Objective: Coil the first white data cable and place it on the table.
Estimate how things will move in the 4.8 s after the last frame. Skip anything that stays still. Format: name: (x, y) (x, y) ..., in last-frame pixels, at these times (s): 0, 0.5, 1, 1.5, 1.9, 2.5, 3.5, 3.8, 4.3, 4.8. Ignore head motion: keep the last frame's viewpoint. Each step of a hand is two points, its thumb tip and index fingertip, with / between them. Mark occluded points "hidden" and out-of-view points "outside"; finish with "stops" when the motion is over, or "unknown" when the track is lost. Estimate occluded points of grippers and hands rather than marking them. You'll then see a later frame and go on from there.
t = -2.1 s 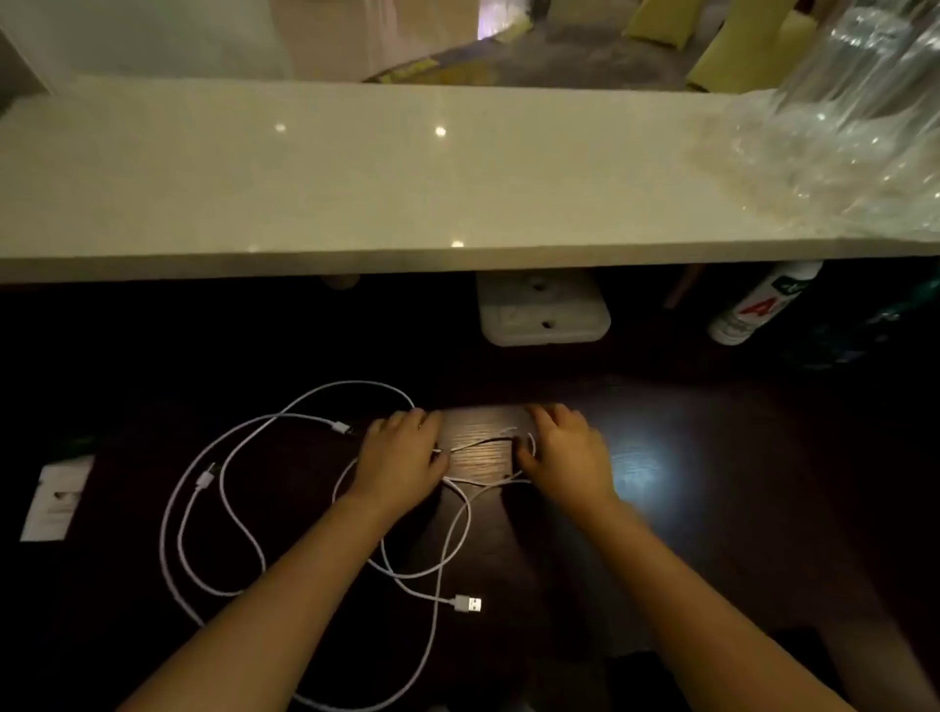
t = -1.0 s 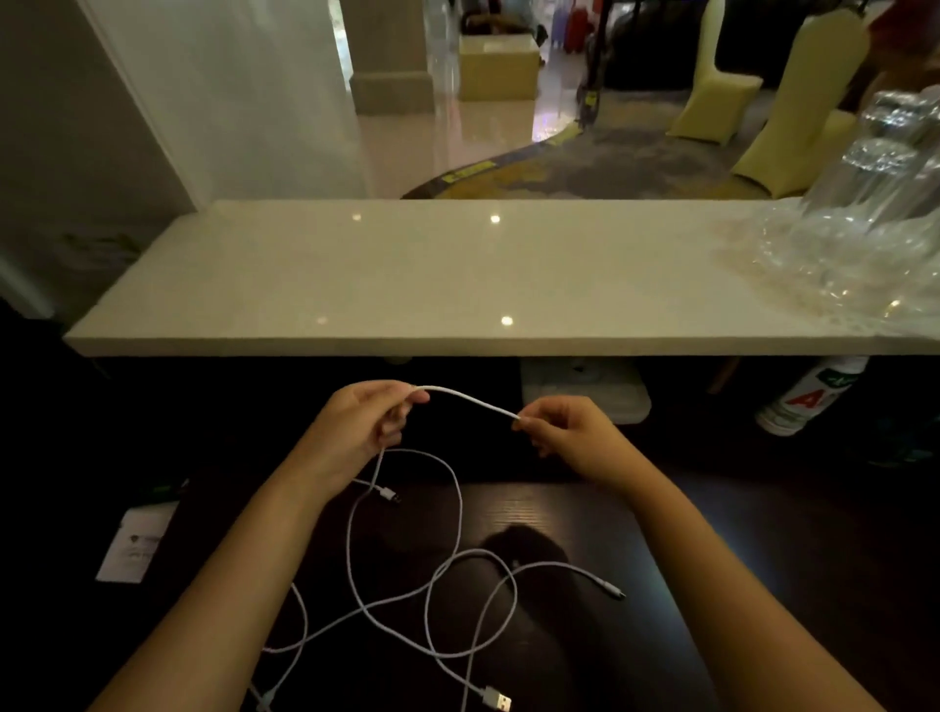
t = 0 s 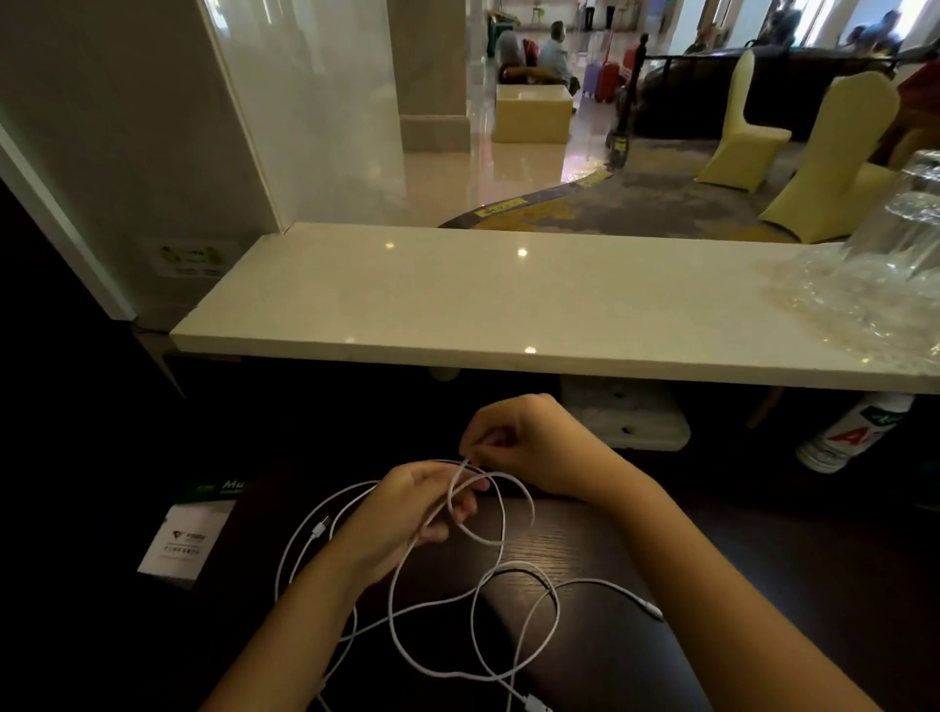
white USB data cable: (448, 565) (445, 550) (448, 548) (453, 512) (433, 510) (451, 528) (411, 512) (412, 524) (410, 529) (416, 508)
left hand: (463, 467)/(489, 486) (436, 446)/(459, 445) (437, 442)/(462, 447) (430, 435)/(443, 434) (374, 399)/(389, 402) (436, 505)/(453, 515) (373, 453)/(387, 450) (381, 474)/(395, 489) (410, 497)/(437, 494) (396, 474)/(413, 480)
right hand: (468, 451)/(459, 451) (470, 449)/(452, 429) (479, 440)/(464, 424) (488, 419)/(483, 410) (466, 538)/(465, 559) (486, 438)/(495, 458) (455, 545)/(472, 559) (489, 514)/(526, 513) (429, 486)/(407, 483) (400, 514)/(429, 453)

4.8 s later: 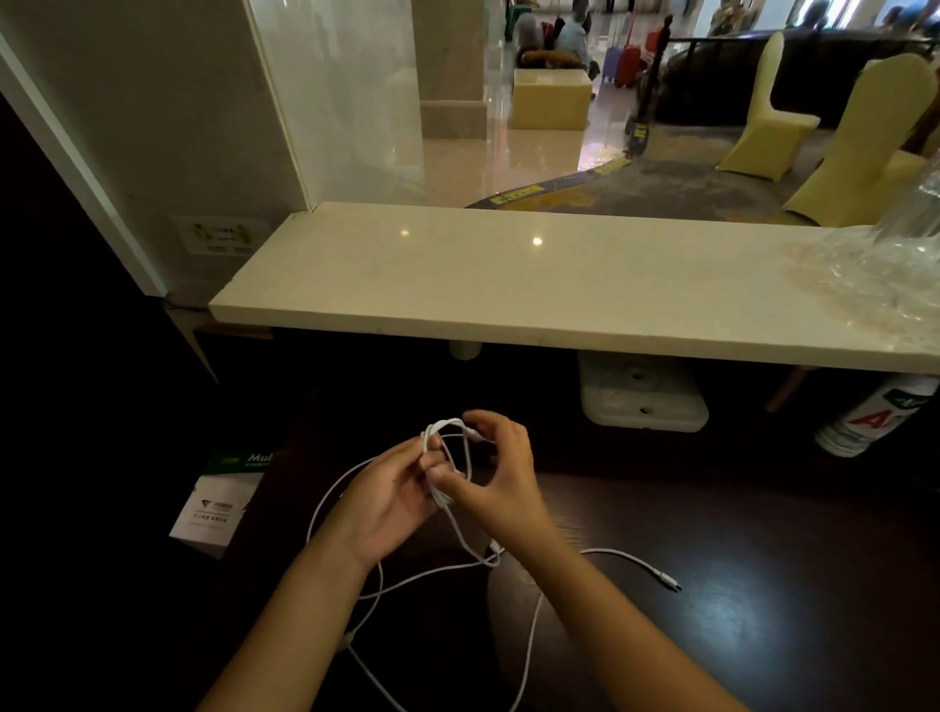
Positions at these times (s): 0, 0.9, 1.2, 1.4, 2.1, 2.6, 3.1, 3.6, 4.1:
white USB data cable: (449, 464) (467, 476) (460, 463) (449, 443) (450, 480) (457, 482) (451, 496) (445, 451) (436, 459)
left hand: (427, 436)/(444, 442) (445, 465)/(467, 462) (434, 446)/(453, 445) (426, 440)/(440, 427) (421, 460)/(444, 459) (427, 468)/(452, 467) (437, 454)/(464, 462) (410, 442)/(440, 440) (396, 443)/(412, 456)
right hand: (434, 470)/(459, 417) (488, 434)/(473, 442) (476, 424)/(459, 434) (488, 438)/(451, 468) (525, 458)/(519, 460) (467, 424)/(474, 415) (466, 457)/(468, 455) (477, 439)/(469, 420) (471, 435)/(467, 430)

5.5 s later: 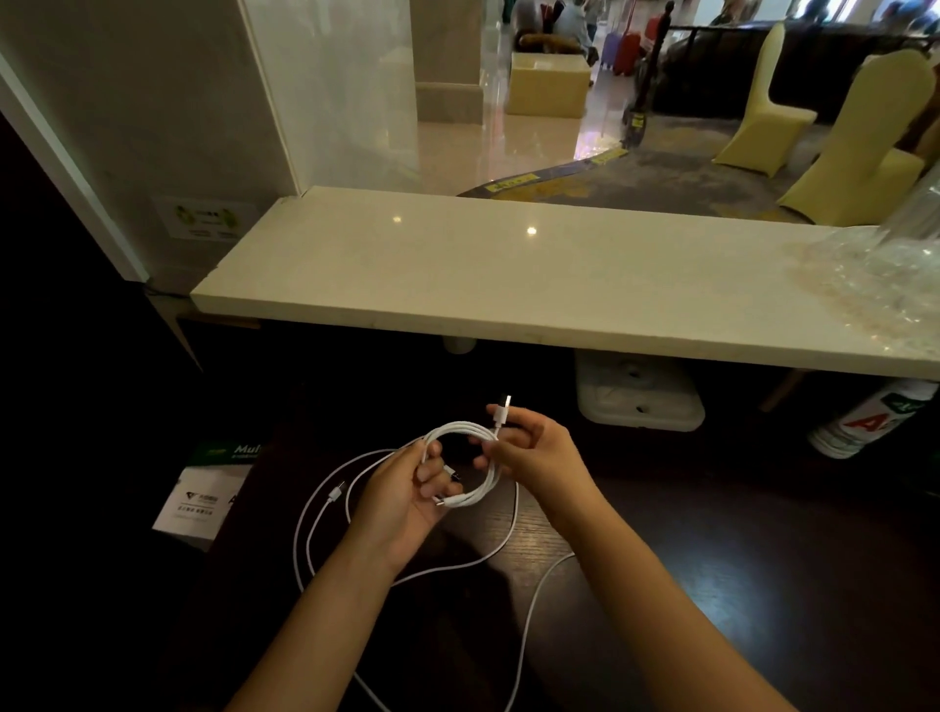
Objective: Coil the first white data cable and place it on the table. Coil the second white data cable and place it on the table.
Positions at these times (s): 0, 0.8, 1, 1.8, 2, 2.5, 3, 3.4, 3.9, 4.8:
white USB data cable: (463, 462) (636, 499) (716, 516) (747, 525) (743, 526) (745, 525) (751, 519) (734, 532) stops
white USB data cable: (361, 683) (361, 683) (361, 683) (361, 683) (361, 683) (361, 683) (361, 683) (361, 683) (449, 711) (497, 498)
left hand: (427, 437)/(444, 448) (598, 489)/(607, 485) (666, 520)/(667, 515) (701, 528)/(708, 521) (696, 529)/(681, 496) (695, 530)/(699, 519) (643, 516)/(642, 501) (482, 538)/(479, 515) (527, 585)/(529, 589) (488, 391)/(506, 379)
right hand: (483, 443)/(479, 408) (643, 505)/(640, 507) (721, 530)/(717, 524) (747, 544)/(754, 541) (746, 544)/(759, 532) (739, 544)/(751, 530) (716, 535)/(730, 518) (554, 556)/(547, 527) (551, 568)/(556, 566) (538, 464)/(534, 441)

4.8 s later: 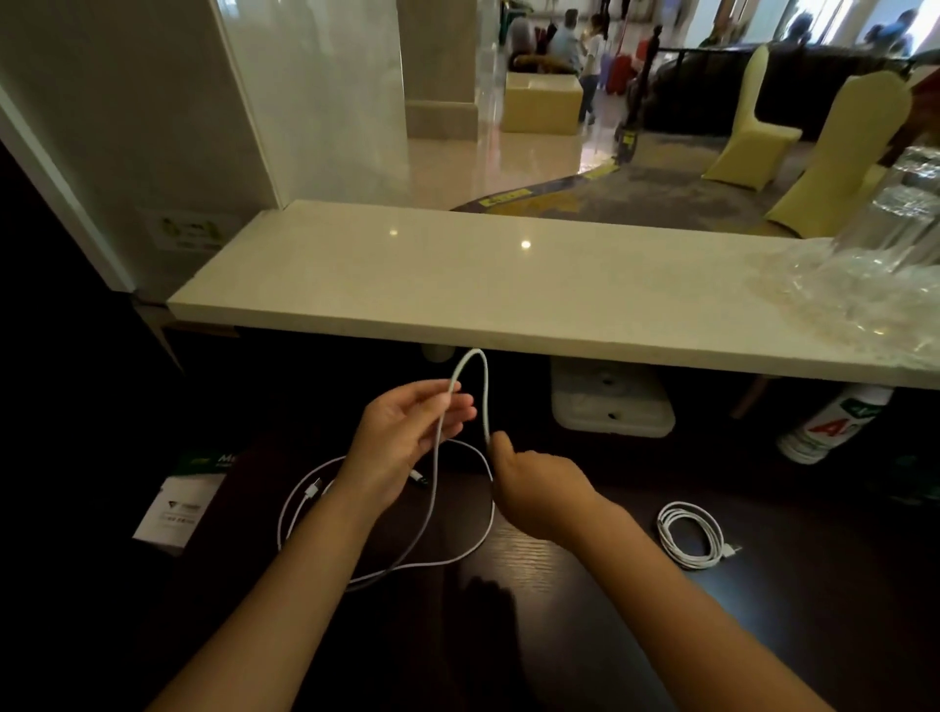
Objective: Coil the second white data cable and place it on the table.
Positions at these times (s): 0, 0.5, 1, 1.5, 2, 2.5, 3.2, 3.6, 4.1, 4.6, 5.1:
white USB data cable: (433, 492) (426, 481) (467, 475) (449, 491) (444, 498) (449, 486) (391, 418) (427, 440) (422, 437) (418, 460) (400, 443)
left hand: (445, 394)/(461, 382) (469, 440)/(486, 418) (461, 448)/(481, 439) (463, 441)/(470, 448) (461, 453)/(466, 456) (463, 431)/(472, 437) (358, 314)/(383, 305) (368, 382)/(386, 384) (380, 408)/(388, 413) (401, 433)/(424, 426) (393, 425)/(415, 413)
right hand: (497, 466)/(495, 444) (458, 413)/(474, 416) (490, 407)/(495, 428) (477, 424)/(471, 458) (495, 455)/(479, 428) (481, 421)/(471, 412) (399, 509)/(397, 521) (488, 406)/(480, 414) (468, 371)/(450, 368) (421, 387)/(403, 387) (396, 447)/(398, 442)

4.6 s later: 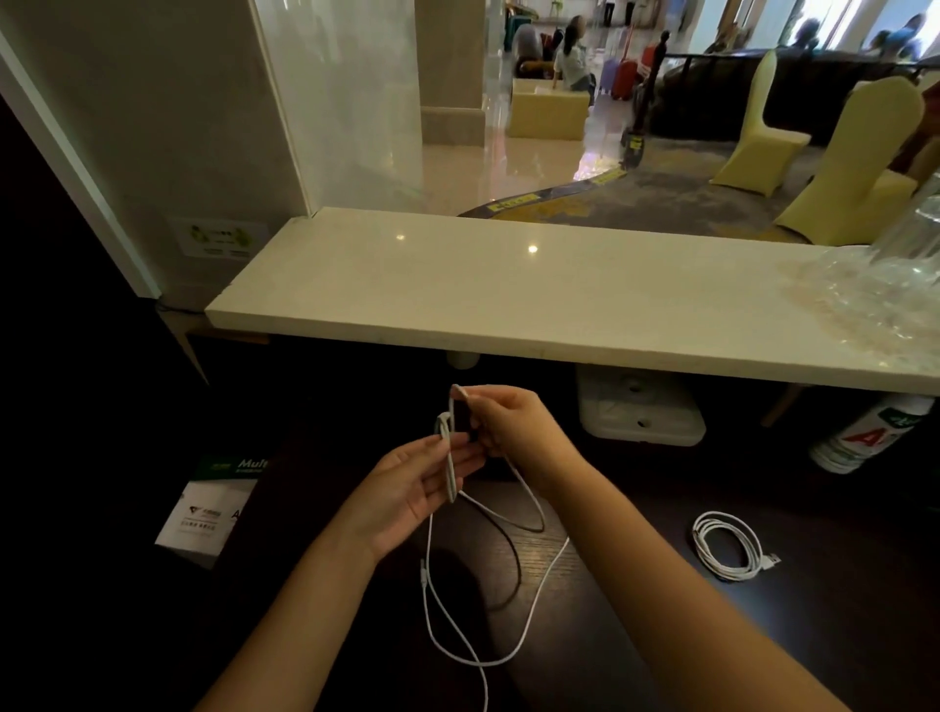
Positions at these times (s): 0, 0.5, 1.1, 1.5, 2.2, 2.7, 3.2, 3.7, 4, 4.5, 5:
white USB data cable: (463, 470) (444, 453) (431, 447) (439, 486) (445, 493) (440, 483) (421, 447) (445, 456) (457, 464) (468, 475) (473, 459)
left hand: (448, 443)/(471, 436) (439, 434)/(461, 422) (399, 420)/(411, 416) (419, 459)/(429, 463) (442, 470)/(469, 463) (432, 456)/(458, 457) (399, 417)/(394, 425) (419, 437)/(406, 451) (426, 451)/(431, 466) (447, 440)/(465, 454) (442, 441)/(460, 442)
right hand: (468, 397)/(449, 397) (444, 457)/(446, 452) (506, 485)/(516, 491) (526, 465)/(536, 459) (480, 463)/(455, 471) (441, 461)/(434, 448) (449, 504)/(447, 502) (481, 444)/(472, 450) (482, 447)/(473, 438) (494, 455)/(482, 443) (545, 427)/(552, 423)

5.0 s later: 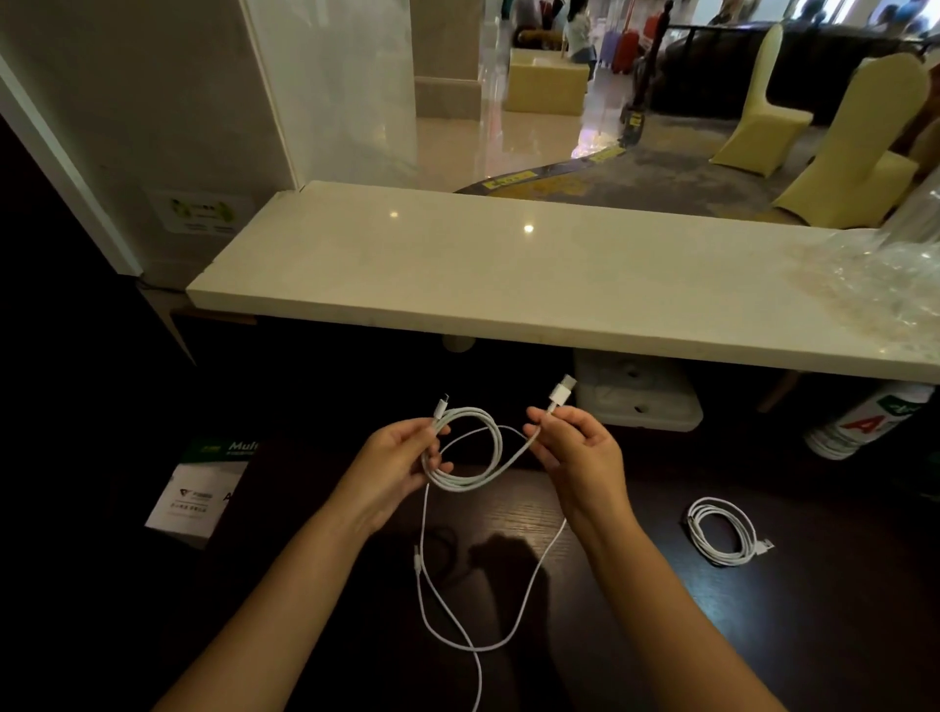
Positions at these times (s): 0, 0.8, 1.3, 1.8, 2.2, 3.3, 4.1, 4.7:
white USB data cable: (468, 448) (479, 459) (468, 461) (479, 461) (476, 465) (656, 503) (733, 511) (724, 532)
left hand: (437, 429)/(454, 429) (444, 433)/(466, 430) (445, 431)/(458, 424) (455, 436)/(472, 442) (460, 430)/(479, 434) (634, 474)/(648, 477) (707, 493)/(707, 493) (690, 517)/(694, 512)
right hand: (543, 415)/(551, 411) (516, 430)/(496, 443) (480, 431)/(475, 404) (507, 374)/(511, 364) (491, 411)/(471, 400) (669, 488)/(666, 497) (752, 507)/(749, 515) (754, 530)/(754, 537)

